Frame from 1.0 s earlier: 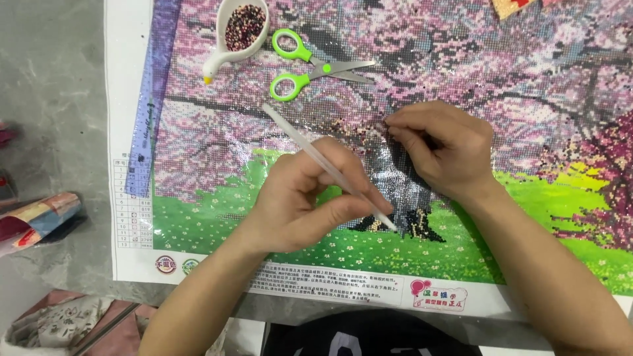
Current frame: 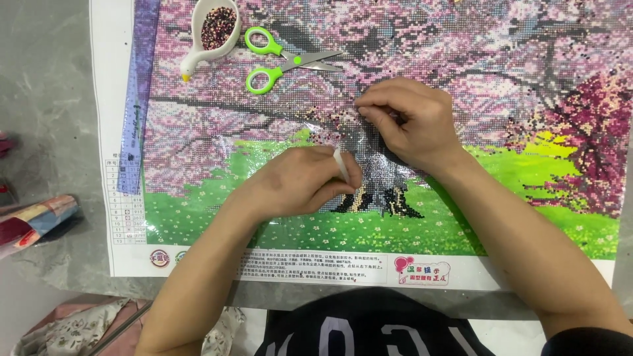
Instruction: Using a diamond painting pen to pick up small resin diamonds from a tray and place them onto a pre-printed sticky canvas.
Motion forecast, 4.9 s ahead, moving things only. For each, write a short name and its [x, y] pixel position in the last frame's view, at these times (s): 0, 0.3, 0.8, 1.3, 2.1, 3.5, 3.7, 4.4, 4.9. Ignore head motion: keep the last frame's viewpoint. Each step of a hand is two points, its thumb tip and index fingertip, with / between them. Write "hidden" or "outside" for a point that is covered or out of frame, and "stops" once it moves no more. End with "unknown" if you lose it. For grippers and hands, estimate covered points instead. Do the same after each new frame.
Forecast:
translucent white diamond painting pen: [342, 168] [341, 170] [321, 164] [305, 157] [306, 139] [300, 115] [300, 105] [271, 112] [271, 112]
translucent blue plastic ruler: [139, 89] [139, 89] [139, 89] [139, 89] [139, 89] [139, 89] [139, 89] [139, 89] [151, 36]
left hand: [359, 189]/[354, 185] [356, 190]/[351, 187] [350, 188]/[350, 186] [341, 185]/[341, 180] [340, 178]/[339, 165] [319, 154]/[314, 140] [288, 144]/[285, 129] [160, 102]/[136, 83] [144, 106]/[127, 90]
right hand: [361, 101]/[359, 102] [361, 102]/[359, 102] [369, 100]/[363, 104] [381, 164]/[370, 171] [372, 194]/[360, 200] [372, 196]/[356, 198] [373, 196]/[354, 200] [389, 179]/[373, 170] [388, 187]/[383, 179]

